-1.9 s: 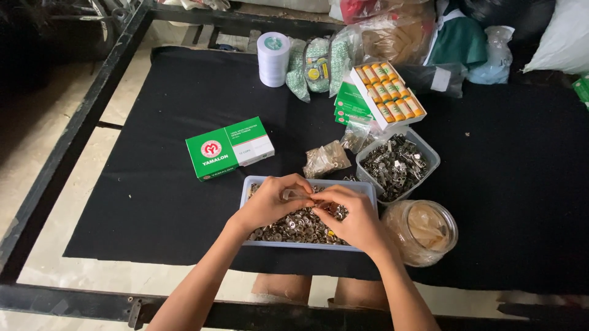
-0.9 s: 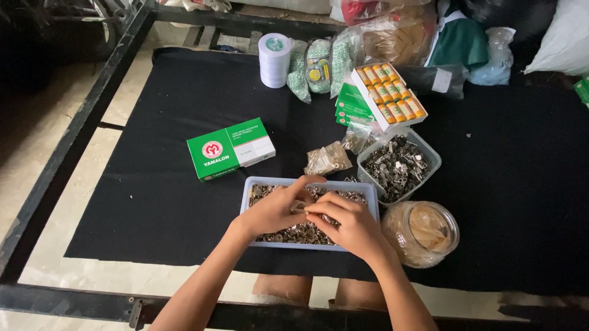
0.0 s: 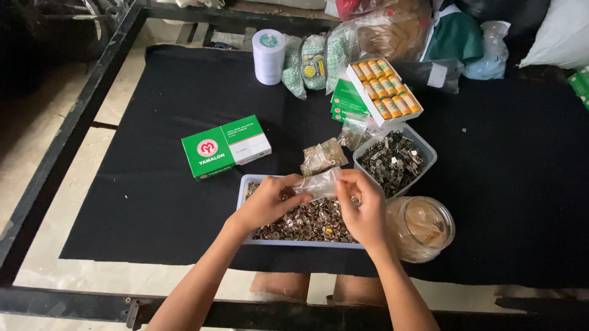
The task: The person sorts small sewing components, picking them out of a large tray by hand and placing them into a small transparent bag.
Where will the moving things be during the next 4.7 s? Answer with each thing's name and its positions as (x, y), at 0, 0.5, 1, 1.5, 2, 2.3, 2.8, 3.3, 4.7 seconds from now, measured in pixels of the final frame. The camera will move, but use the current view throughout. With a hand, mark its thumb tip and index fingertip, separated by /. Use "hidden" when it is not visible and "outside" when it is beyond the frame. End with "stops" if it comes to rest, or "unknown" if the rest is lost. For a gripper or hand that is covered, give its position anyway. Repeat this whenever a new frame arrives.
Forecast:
small transparent plastic bag: (316, 186) (308, 183) (303, 193) (304, 195) (303, 193) (304, 200) (302, 193) (297, 183) (301, 198)
left hand: (309, 202)/(313, 186) (307, 201)/(310, 182) (311, 207)/(308, 185) (316, 211)/(309, 185) (314, 208)/(308, 183) (317, 214)/(313, 193) (312, 206)/(310, 184) (303, 193)/(300, 181) (316, 207)/(312, 191)
right hand: (338, 186)/(333, 186) (326, 194)/(321, 181) (325, 199)/(323, 192) (331, 187)/(329, 182) (327, 191)/(328, 187) (317, 198)/(315, 194) (326, 191)/(322, 187) (320, 203)/(314, 196) (319, 198)/(312, 191)

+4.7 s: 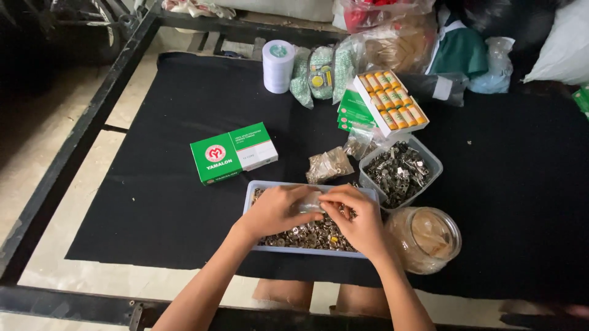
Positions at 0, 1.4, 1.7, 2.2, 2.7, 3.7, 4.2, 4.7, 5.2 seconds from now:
small transparent plastic bag: (308, 202) (302, 185) (304, 190) (301, 198) (302, 203) (300, 195) (307, 202) (303, 200) (297, 192)
left hand: (323, 212)/(319, 195) (309, 189)/(312, 191) (313, 203)/(309, 193) (313, 209)/(314, 200) (312, 210)/(315, 205) (310, 205)/(309, 192) (317, 209)/(314, 201) (314, 216)/(308, 195) (310, 205)/(310, 183)
right hand: (326, 202)/(319, 196) (315, 219)/(319, 200) (319, 218)/(313, 198) (324, 211)/(316, 197) (327, 210)/(315, 197) (310, 226)/(312, 214) (327, 199)/(325, 196) (318, 224)/(319, 217) (318, 234)/(317, 233)

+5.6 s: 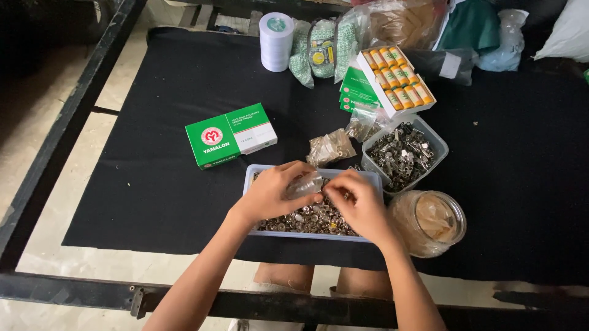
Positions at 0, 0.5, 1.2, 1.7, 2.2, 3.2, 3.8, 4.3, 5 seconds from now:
small transparent plastic bag: (305, 185) (301, 179) (309, 187) (299, 165) (275, 146) (287, 157) (300, 180) (303, 197) (304, 199)
left hand: (317, 200)/(316, 174) (316, 187)/(311, 169) (320, 201)/(315, 178) (309, 170)/(306, 157) (271, 151)/(288, 144) (287, 149)/(300, 167) (312, 179)/(303, 186) (315, 207)/(316, 197) (309, 205)/(321, 198)
right hand: (327, 193)/(324, 193) (334, 189)/(330, 183) (333, 183)/(327, 177) (311, 219)/(318, 231) (310, 202)/(307, 195) (305, 214)/(305, 211) (335, 190)/(325, 184) (328, 207)/(327, 206) (326, 202)/(326, 200)

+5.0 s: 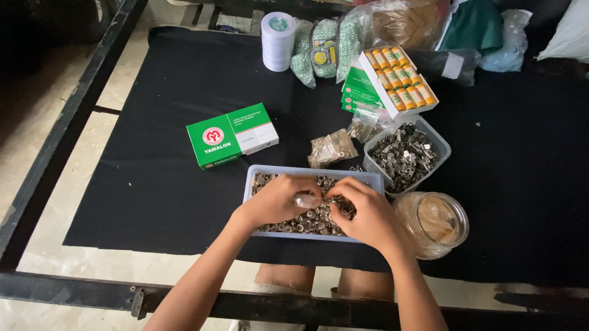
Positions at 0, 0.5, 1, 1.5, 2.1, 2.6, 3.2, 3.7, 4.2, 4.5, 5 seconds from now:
small transparent plastic bag: (306, 200) (305, 195) (302, 191) (305, 190) (305, 199) (312, 172) (309, 181) (310, 180) (318, 184) (312, 194) (312, 193)
left hand: (312, 206)/(323, 199) (317, 200)/(323, 195) (320, 198)/(326, 191) (325, 202)/(326, 190) (320, 210)/(317, 201) (314, 183)/(313, 182) (310, 188)/(314, 180) (314, 187)/(322, 179) (324, 187)/(329, 184) (328, 202)/(332, 185) (328, 201)/(331, 193)
right hand: (328, 203)/(328, 201) (330, 202)/(325, 195) (331, 200)/(328, 198) (333, 198)/(330, 196) (316, 203)/(314, 200) (332, 192)/(335, 188) (322, 216)/(321, 208) (320, 216)/(320, 211) (338, 188)/(336, 186) (334, 191)/(334, 189) (331, 192)/(331, 191)

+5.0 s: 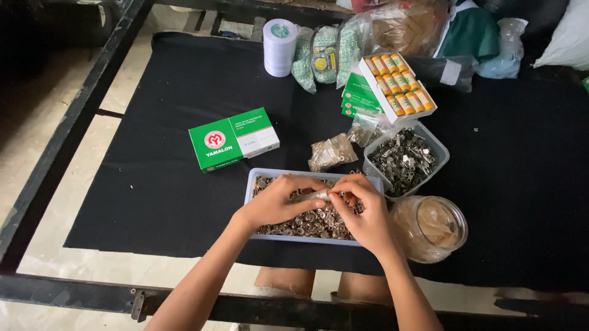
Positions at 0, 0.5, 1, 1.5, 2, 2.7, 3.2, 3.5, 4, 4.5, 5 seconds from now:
small transparent plastic bag: (313, 196) (319, 190) (315, 191) (314, 196) (313, 196) (307, 184) (307, 191) (304, 203) (304, 197) (304, 192) (303, 179)
left hand: (329, 204)/(331, 196) (318, 184)/(307, 207) (323, 190)/(332, 189) (323, 202)/(333, 196) (323, 205)/(329, 195) (316, 191)/(317, 190) (323, 205)/(323, 184) (314, 222)/(319, 200) (307, 207)/(321, 195) (321, 200)/(329, 187) (316, 186)/(318, 178)
right hand: (331, 195)/(331, 194) (330, 197)/(334, 189) (326, 202)/(330, 201) (326, 204)/(325, 200) (326, 209)/(323, 207) (329, 212)/(323, 200) (322, 214)/(318, 215) (328, 207)/(326, 204) (330, 208)/(325, 207) (328, 205)/(326, 200) (338, 201)/(334, 192)

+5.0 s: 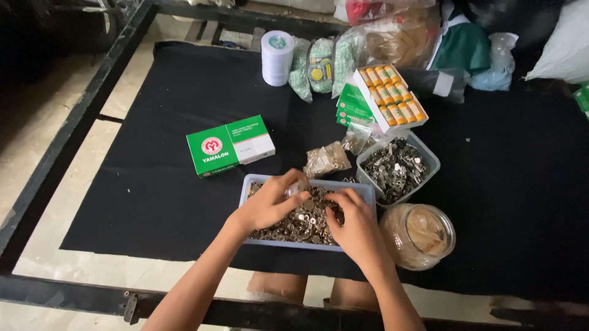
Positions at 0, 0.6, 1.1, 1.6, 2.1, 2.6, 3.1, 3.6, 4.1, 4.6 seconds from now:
small transparent plastic bag: (295, 188) (298, 197) (302, 201) (302, 200) (303, 200) (303, 196) (302, 197) (305, 197) (302, 191) (302, 188)
left hand: (308, 194)/(310, 187) (311, 205)/(311, 191) (311, 210)/(314, 197) (312, 213)/(312, 195) (315, 212)/(316, 193) (314, 211)/(316, 179) (311, 208)/(313, 189) (313, 211)/(314, 187) (310, 199)/(315, 183) (309, 196)/(315, 179)
right hand: (329, 209)/(326, 200) (322, 213)/(318, 209) (319, 218)/(317, 212) (321, 228)/(320, 216) (334, 204)/(324, 195) (337, 207)/(321, 196) (323, 221)/(322, 215) (331, 209)/(321, 204) (322, 214)/(322, 207) (327, 208)/(322, 205)

